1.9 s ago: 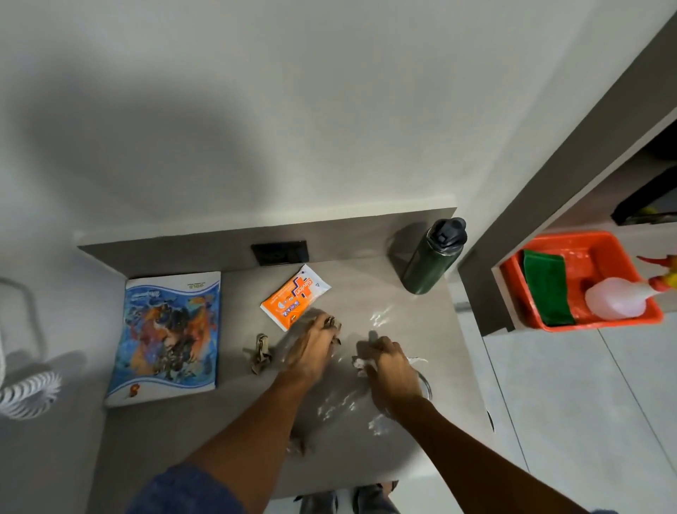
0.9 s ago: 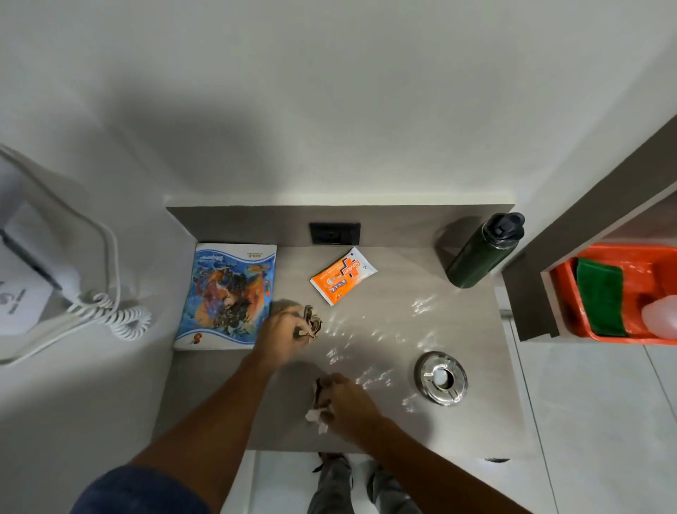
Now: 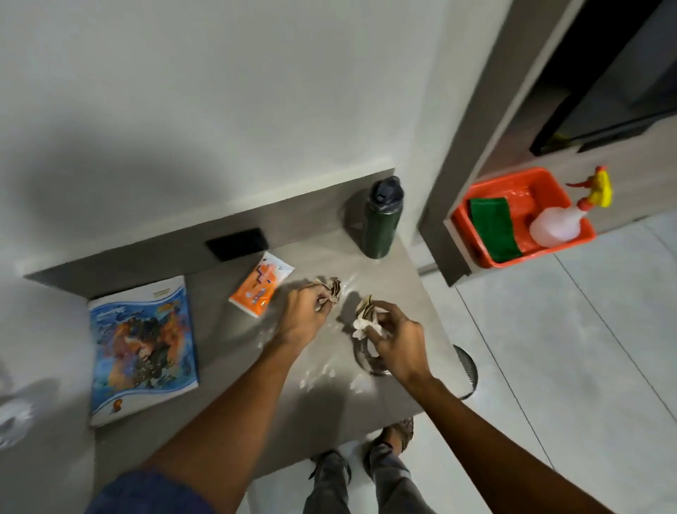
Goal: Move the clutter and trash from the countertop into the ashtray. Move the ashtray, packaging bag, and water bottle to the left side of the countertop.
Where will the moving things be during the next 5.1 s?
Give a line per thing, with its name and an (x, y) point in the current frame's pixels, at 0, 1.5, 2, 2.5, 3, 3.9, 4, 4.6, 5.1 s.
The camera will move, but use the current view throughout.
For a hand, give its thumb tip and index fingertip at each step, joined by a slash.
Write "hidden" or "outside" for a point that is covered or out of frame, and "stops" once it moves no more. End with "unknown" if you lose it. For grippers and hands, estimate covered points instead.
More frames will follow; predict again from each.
crumpled white tissue: (364, 326) (475, 372) (475, 372) hidden hidden hidden hidden hidden hidden
orange and white packet: (261, 284) (261, 284) (261, 284) (261, 284) (261, 284) (271, 279) (265, 281) (119, 330) (115, 333)
round steel ashtray: (371, 355) (371, 355) (371, 355) (371, 355) (371, 355) (362, 340) (350, 331) (185, 311) (161, 325)
left hand: (326, 305)/(331, 301) (462, 361)/(460, 358) (496, 349)/(483, 341) (480, 294)/(463, 276) (305, 282)/(283, 256) (275, 301)/(261, 273) (272, 302)/(251, 274) (141, 344)/(105, 331) (133, 340)/(102, 335)
right hand: (365, 329)/(374, 303) (470, 388)/(471, 380) (492, 371)/(500, 364) (473, 322)/(494, 306) (349, 352)/(379, 317) (336, 354)/(364, 317) (323, 346)/(351, 306) (167, 336)/(180, 291) (149, 345)/(152, 302)

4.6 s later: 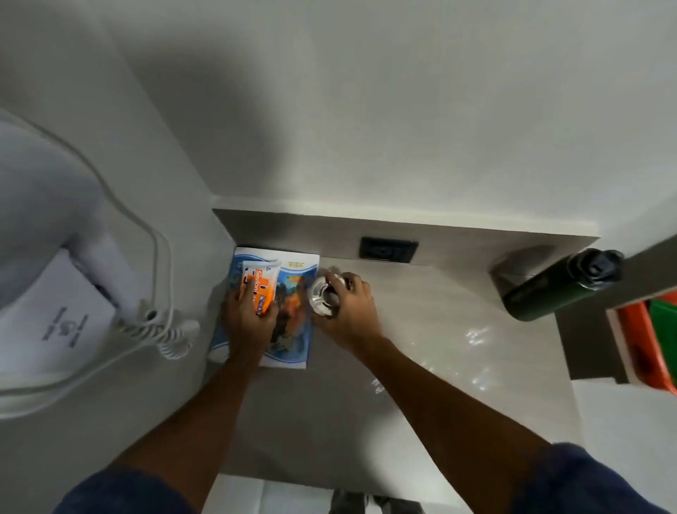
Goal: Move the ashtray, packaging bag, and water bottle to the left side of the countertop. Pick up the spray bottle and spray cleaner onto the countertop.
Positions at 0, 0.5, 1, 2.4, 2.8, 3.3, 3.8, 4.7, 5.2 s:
orange and white packet: (260, 286) (251, 287) (248, 295) stops
round steel ashtray: (326, 296) (289, 295) stops
dark green water bottle: (561, 286) (561, 286) (561, 286) (355, 255) (347, 258) stops
left hand: (275, 308)/(250, 283) (264, 299)/(240, 283) (335, 363)/(317, 330) (355, 405)/(338, 367) (354, 406)/(338, 367) (354, 407)/(339, 368) (398, 392)/(380, 350) (580, 418)/(561, 372) (593, 411)/(565, 365)
right hand: (309, 315)/(329, 275) (276, 311)/(289, 271) (407, 325)/(439, 301) (334, 275)/(365, 238) (331, 281)/(358, 242) (344, 299)/(378, 257) (427, 318)/(463, 286) outside outside

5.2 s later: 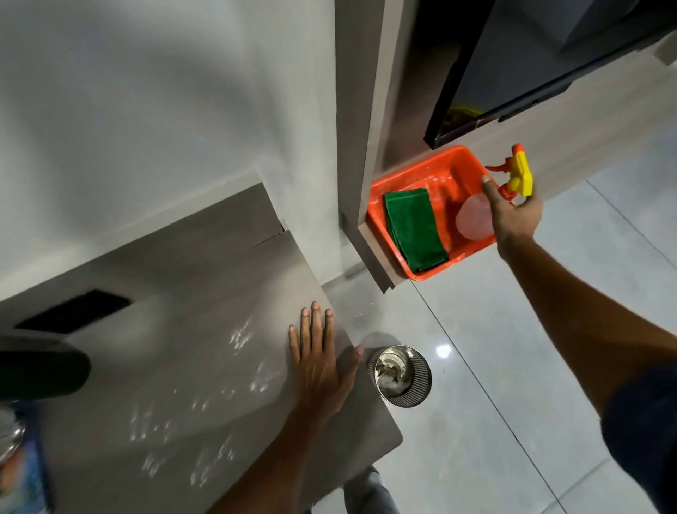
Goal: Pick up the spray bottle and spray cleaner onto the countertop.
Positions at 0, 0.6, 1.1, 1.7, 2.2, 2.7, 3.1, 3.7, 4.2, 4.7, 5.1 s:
spray bottle with yellow head: (489, 208) (490, 208) (475, 214) (294, 395) outside outside (343, 513) outside (365, 444) (412, 343) (465, 239)
left hand: (356, 347)/(327, 312) (354, 345)/(326, 312) (310, 370)/(283, 334) (152, 491)/(123, 454) outside outside outside outside outside/(123, 488) (304, 409)/(277, 360) (355, 352)/(330, 317)
right hand: (487, 175)/(515, 174) (513, 154)/(506, 149) (503, 159)/(476, 168) (228, 382)/(222, 399) outside outside outside outside (345, 453)/(324, 451) (421, 314)/(402, 310) (489, 179)/(472, 191)

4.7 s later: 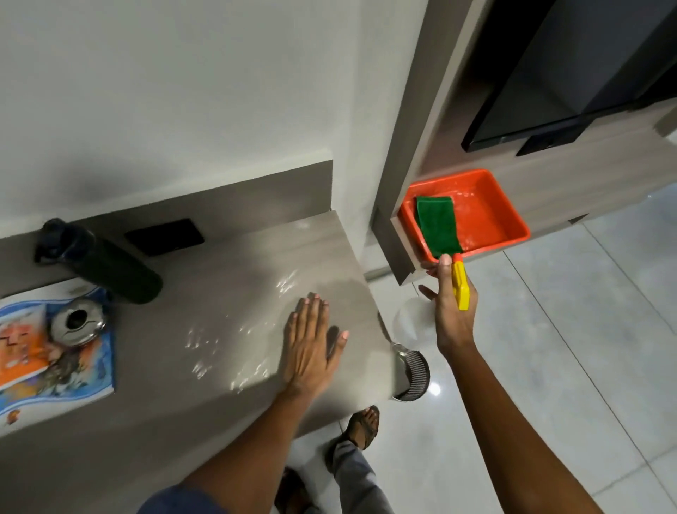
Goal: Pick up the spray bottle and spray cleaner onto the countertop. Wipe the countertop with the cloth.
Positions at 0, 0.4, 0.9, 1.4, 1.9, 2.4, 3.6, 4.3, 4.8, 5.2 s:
spray bottle with yellow head: (427, 313) (481, 238) (493, 217) stops
folded green cloth: (438, 225) (438, 225) (438, 225) (438, 225) (435, 221) (440, 217) (307, 290) (177, 345) (295, 330) (326, 360)
left hand: (342, 330)/(320, 297) (383, 304)/(364, 278) (383, 311)/(363, 283) (383, 311)/(363, 282) (378, 311)/(362, 282) (384, 308)/(365, 282) (160, 412)/(140, 385) (152, 415)/(134, 390) stops
right hand: (447, 260)/(433, 258) (509, 174)/(494, 187) (513, 159)/(506, 169) (509, 197)/(529, 209) (419, 220)/(435, 199) (447, 198)/(444, 198) (296, 294)/(308, 267) (152, 361)/(158, 328) (287, 338)/(293, 309) (307, 369)/(328, 342)

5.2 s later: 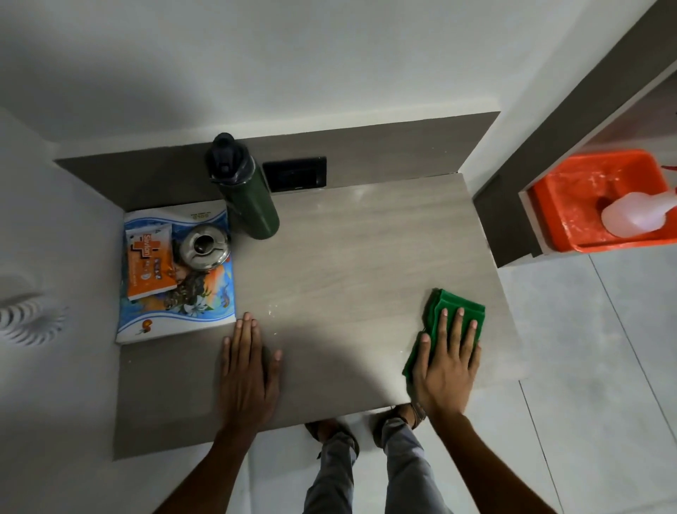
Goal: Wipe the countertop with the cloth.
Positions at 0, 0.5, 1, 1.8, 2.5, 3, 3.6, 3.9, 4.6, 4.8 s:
folded green cloth: (446, 332) (318, 335) (283, 316) (385, 351) (297, 302) (467, 283) (543, 297) (565, 283) (624, 201) (584, 203)
left hand: (272, 351)/(251, 322) (253, 363)/(242, 332) (248, 362)/(236, 334) (249, 364)/(234, 335) (242, 369)/(231, 338) (244, 369)/(232, 340) (288, 354)/(263, 331) (358, 330)/(333, 303) (523, 309)/(495, 279) (513, 305)/(493, 271)
right hand: (428, 338)/(450, 314) (298, 347)/(309, 312) (269, 330)/(268, 300) (365, 362)/(385, 332) (283, 312)/(285, 281) (456, 282)/(471, 260) (569, 298)/(545, 285) (590, 281)/(563, 261) (632, 186)/(610, 187) (576, 198)/(583, 183)

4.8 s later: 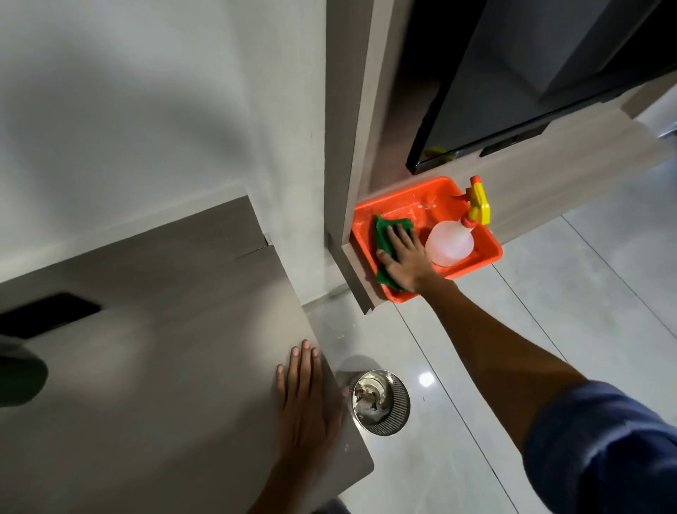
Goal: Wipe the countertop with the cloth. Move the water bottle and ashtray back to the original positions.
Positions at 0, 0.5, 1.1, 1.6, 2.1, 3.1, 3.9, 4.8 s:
dark green water bottle: (19, 376) (19, 376) (19, 376) (19, 376) outside (243, 260) (237, 265) (237, 265)
left hand: (339, 387)/(314, 352) (334, 387)/(312, 351) (187, 422)/(160, 390) (54, 499)/(20, 469) (51, 513)/(16, 482) (55, 509)/(23, 476) outside outside
right hand: (380, 248)/(390, 226) (382, 253)/(384, 233) (177, 305)/(192, 265) outside outside (198, 290)/(240, 245) (87, 394)/(143, 357) outside

